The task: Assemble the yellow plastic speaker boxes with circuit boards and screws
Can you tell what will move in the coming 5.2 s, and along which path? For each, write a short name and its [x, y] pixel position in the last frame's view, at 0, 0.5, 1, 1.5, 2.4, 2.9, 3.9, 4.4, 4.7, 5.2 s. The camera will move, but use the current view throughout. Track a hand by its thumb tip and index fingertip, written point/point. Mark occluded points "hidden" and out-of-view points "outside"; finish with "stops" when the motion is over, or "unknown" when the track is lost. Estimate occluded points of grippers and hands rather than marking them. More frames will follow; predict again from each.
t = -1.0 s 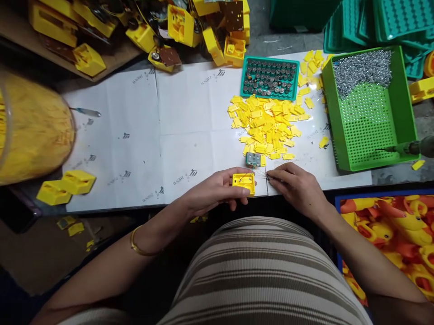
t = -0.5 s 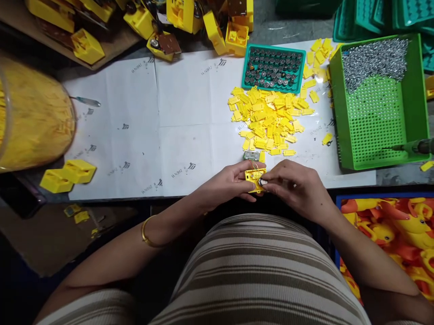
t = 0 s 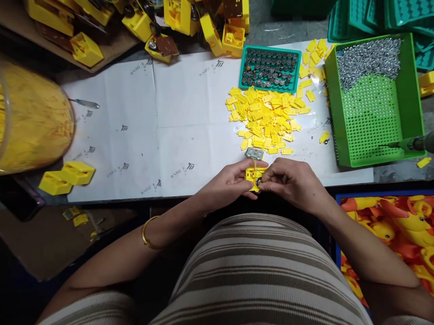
yellow plastic speaker box: [256, 178] [260, 190] [253, 186] [256, 191] [251, 167] [254, 172] [257, 179] [257, 176] [261, 176] [255, 177]
small grey and brown circuit board: [254, 153] [266, 161] [274, 165] [277, 170] [257, 183] [263, 191] [259, 179] [258, 176] [261, 176] [256, 179]
small round speaker: [260, 182] [264, 195] [260, 195] [256, 196] [257, 169] [260, 174] hidden hidden hidden hidden
left hand: [259, 186]/[270, 167] [270, 199]/[274, 181] [263, 183]/[268, 180] [269, 181]/[270, 188] [251, 170]/[259, 152] [256, 181]/[264, 156] [261, 185]/[271, 163] [259, 187]/[267, 161] [261, 188]/[270, 162] [260, 175]/[266, 161]
right hand: [261, 186]/[264, 184] [274, 171]/[266, 153] [273, 166]/[271, 167] [281, 167]/[272, 150] [267, 188]/[254, 183] [265, 196]/[255, 193] [268, 180]/[265, 182] [268, 176]/[262, 176] [269, 177]/[263, 177] [262, 175]/[255, 173]

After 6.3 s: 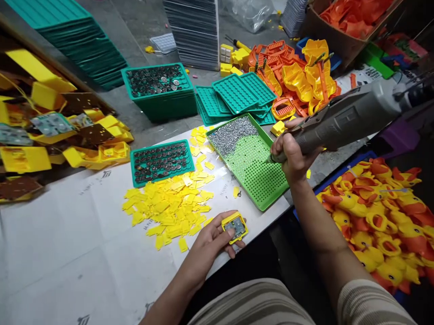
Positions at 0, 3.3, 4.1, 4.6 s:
yellow plastic speaker box: [235, 227] [215, 238] [167, 236] [158, 226]
grey electric screwdriver: [342, 120] [312, 184] stops
left hand: [239, 225]/[239, 213] [210, 256]/[222, 244] [167, 230]/[181, 217] [154, 222]/[167, 209]
right hand: [287, 132]/[282, 119] [231, 278]/[231, 219] [179, 161]/[179, 161] [181, 160]/[182, 160]

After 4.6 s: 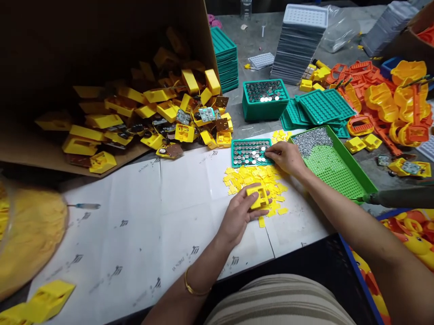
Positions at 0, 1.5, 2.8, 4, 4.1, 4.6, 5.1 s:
yellow plastic speaker box: [257, 197] [248, 194] stops
left hand: [258, 192]/[260, 186] [250, 190]/[252, 181] stops
right hand: [266, 153]/[265, 153] [256, 188]/[255, 195] [272, 161]/[269, 162] [255, 191]/[252, 191] stops

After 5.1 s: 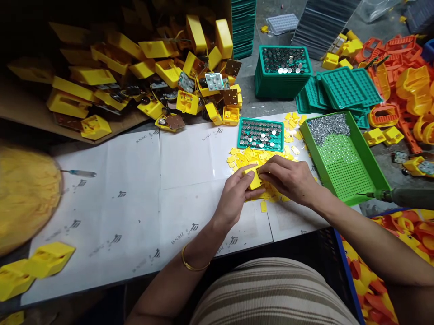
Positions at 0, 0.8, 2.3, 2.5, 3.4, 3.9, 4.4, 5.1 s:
yellow plastic speaker box: [254, 177] [258, 177] [266, 181] [269, 181] [274, 191] [315, 203] [317, 201] [313, 197]
grey electric screwdriver: [412, 196] [412, 196] [412, 196] [412, 196] [412, 196] outside [427, 136] outside
yellow battery cover: hidden hidden [285, 157] [291, 162] [275, 185] [315, 197] [316, 195] [313, 192]
left hand: [255, 171]/[259, 166] [259, 174]/[262, 165] [269, 182]/[266, 171] [267, 181]/[269, 171] [277, 185]/[275, 180] [325, 200]/[315, 196] [327, 197]/[317, 194] [320, 193]/[315, 191]
right hand: [263, 176]/[260, 173] [263, 175]/[258, 166] [294, 156]/[287, 156] [293, 162]/[286, 159] unknown

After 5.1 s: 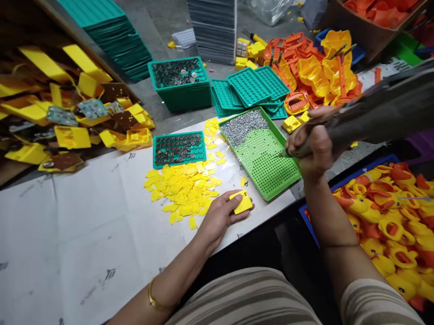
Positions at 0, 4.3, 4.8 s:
grey electric screwdriver: [366, 117] [297, 171] [297, 171]
bunch of yellow speaker boxes with wired boards: hidden [113, 138] [10, 231]
left hand: [244, 196]/[245, 194] [108, 146]/[114, 146] [5, 270]/[34, 258]
right hand: [314, 128]/[311, 121] [87, 97]/[121, 97] [26, 249]/[49, 221]

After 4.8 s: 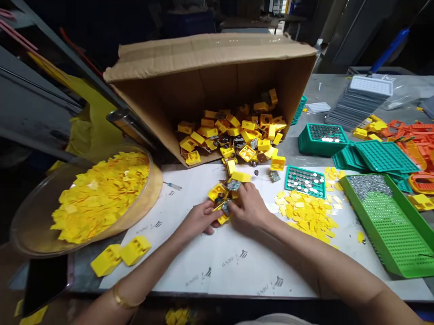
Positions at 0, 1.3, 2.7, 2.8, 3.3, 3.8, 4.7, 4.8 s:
bunch of yellow speaker boxes with wired boards: [229, 190] [234, 208] stops
yellow plastic speaker box: [221, 212] [298, 260] [298, 282] [303, 285] [312, 259] [316, 262] [327, 290] [326, 290]
small grey and brown circuit board: hidden [321, 251] [296, 250] [297, 254] [303, 236] [313, 235] [329, 255] [330, 254]
small round speaker: hidden hidden [320, 262] [320, 261] [325, 263] [318, 268] [329, 299] [327, 298]
left hand: [228, 210]/[224, 210] [295, 235]/[308, 248] [297, 263]/[314, 275] [301, 265]/[319, 283] [313, 252]/[312, 245] [319, 260]/[320, 251] [337, 277]/[333, 287] [337, 276]/[334, 287]
right hand: [230, 203]/[233, 191] [324, 229]/[308, 217] [324, 267]/[318, 260] [325, 265]/[320, 260] [329, 272]/[325, 265] [322, 272]/[323, 272] [333, 256]/[326, 253] [334, 259]/[326, 255]

